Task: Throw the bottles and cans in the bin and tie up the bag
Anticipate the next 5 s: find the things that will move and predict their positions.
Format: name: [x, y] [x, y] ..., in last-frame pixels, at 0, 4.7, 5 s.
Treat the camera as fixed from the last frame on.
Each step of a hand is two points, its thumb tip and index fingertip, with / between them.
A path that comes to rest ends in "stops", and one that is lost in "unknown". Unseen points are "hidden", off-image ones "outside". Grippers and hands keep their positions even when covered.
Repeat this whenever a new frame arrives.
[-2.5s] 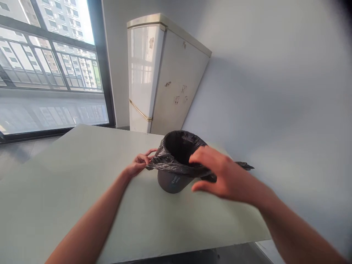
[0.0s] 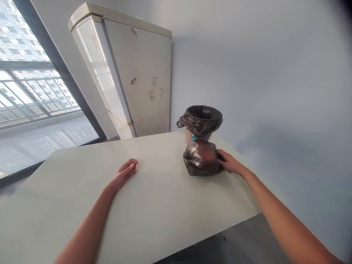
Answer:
black plastic bag: [203, 158] [152, 164] [151, 165]
left hand: [134, 164]/[137, 166] [141, 171]/[145, 164] [141, 170]/[144, 164]

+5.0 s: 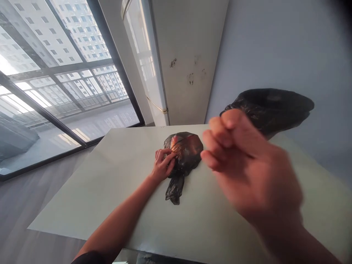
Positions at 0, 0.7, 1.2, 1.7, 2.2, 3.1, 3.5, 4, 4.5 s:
black plastic bag: [184, 155] [177, 155] [177, 157] [179, 155] [181, 155] [185, 150] [187, 150] [181, 148] [180, 148]
left hand: [173, 159]/[177, 154] [163, 152]/[165, 148] [165, 151]/[165, 152] [166, 152]/[167, 151] [165, 148]/[165, 150] [166, 149]/[168, 143] [168, 157]/[171, 141] [163, 151]/[161, 136] [168, 147]/[165, 138]
right hand: [226, 118]/[211, 130] [203, 131]/[212, 145] [208, 126]/[211, 141] [187, 166]/[186, 163] [197, 157]/[195, 158] [211, 149]/[206, 145] [219, 155]/[223, 145] [191, 164]/[191, 165] [193, 165]/[193, 164]

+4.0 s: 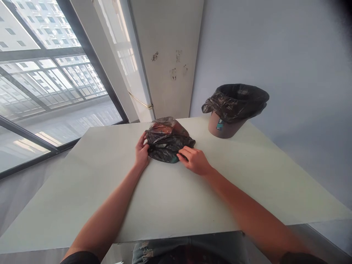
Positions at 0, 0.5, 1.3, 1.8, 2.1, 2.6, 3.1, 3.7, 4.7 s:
clear plastic bottle with teal cap: hidden hidden [172, 153] [172, 153] [172, 153] [170, 150] [189, 151] [116, 133] [116, 133]
clear plastic bottle with teal cap: hidden hidden [183, 147] [183, 147] [183, 147] [183, 147] [179, 147] [176, 147] [189, 159]
left hand: [151, 146]/[147, 131] [155, 141]/[152, 133] [160, 155]/[166, 150] [168, 158]/[173, 151] [159, 157]/[156, 145] [157, 159]/[160, 142] [180, 164]/[178, 146] [131, 138]/[120, 138] [186, 174]/[183, 152]
right hand: [178, 155]/[178, 156] [180, 155]/[180, 155] [182, 157]/[187, 162] [197, 155]/[186, 144] [192, 153]/[181, 144] [178, 162]/[172, 155] [206, 143]/[201, 140] [180, 153]/[180, 152] [204, 142]/[199, 143]

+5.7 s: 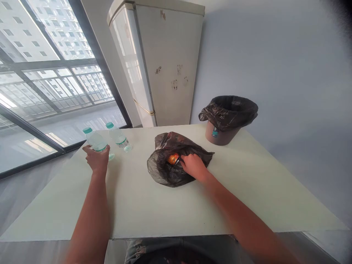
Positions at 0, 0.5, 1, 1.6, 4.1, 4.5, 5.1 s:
clear plastic bottle with teal cap: [98, 144] [104, 148] [110, 152] stops
orange soda can: [174, 159] [174, 160] [177, 158] [200, 143] [145, 141] stops
right hand: [182, 161]/[184, 162] [182, 164]/[174, 156] [175, 163]/[175, 154] [214, 141]/[206, 138] [182, 151]/[184, 147] [187, 151]/[191, 144] [212, 184]/[189, 178]

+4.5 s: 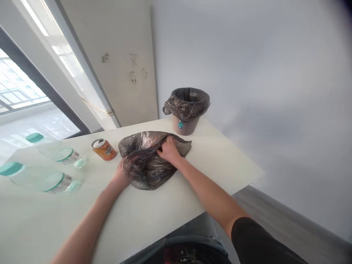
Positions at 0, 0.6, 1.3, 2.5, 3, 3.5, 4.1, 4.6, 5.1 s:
black plastic bag: [150, 160] [150, 160] [161, 169] [164, 194] [166, 185] [159, 192] [154, 178] [153, 179] [149, 176]
orange soda can: hidden [168, 190] [134, 164] [97, 174] stops
left hand: [139, 165]/[138, 156] [138, 168]/[138, 160] [138, 174]/[133, 156] [116, 174]/[113, 170] [143, 165]/[142, 158] [155, 177]/[144, 156] [159, 180]/[165, 175] [156, 210]/[157, 213] [141, 167]/[159, 182]
right hand: [157, 149]/[159, 141] [181, 180]/[160, 179] [139, 173]/[141, 148] [164, 212]/[165, 210] [150, 149]/[147, 148] [145, 175]/[143, 173] [166, 137]/[158, 130] [160, 138]/[161, 147] [157, 158]/[150, 160]

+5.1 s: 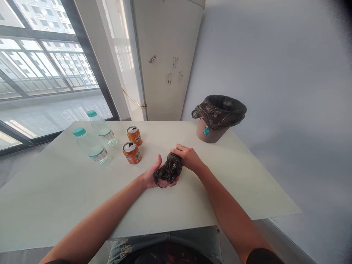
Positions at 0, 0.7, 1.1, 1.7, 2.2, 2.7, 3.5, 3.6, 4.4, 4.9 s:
black plastic bag: [169, 169] [173, 156] [170, 154] [176, 165] [171, 170] [171, 171] [171, 169] [171, 169] [167, 176] [169, 171]
left hand: [166, 158]/[177, 178] [166, 173]/[165, 169] [167, 170]/[164, 168] [176, 168]/[173, 179] [176, 170]/[176, 173] [178, 172]/[176, 174] [178, 168]/[171, 175] [178, 168]/[171, 175] [178, 174]/[176, 177] [176, 164]/[169, 173]
right hand: [178, 155]/[171, 155] [180, 146]/[182, 143] [173, 152]/[164, 150] [181, 144]/[182, 146] [175, 147]/[179, 154] [180, 142]/[178, 153] [177, 144]/[176, 154] [178, 144]/[176, 155] [172, 154]/[174, 163] [179, 148]/[176, 153]

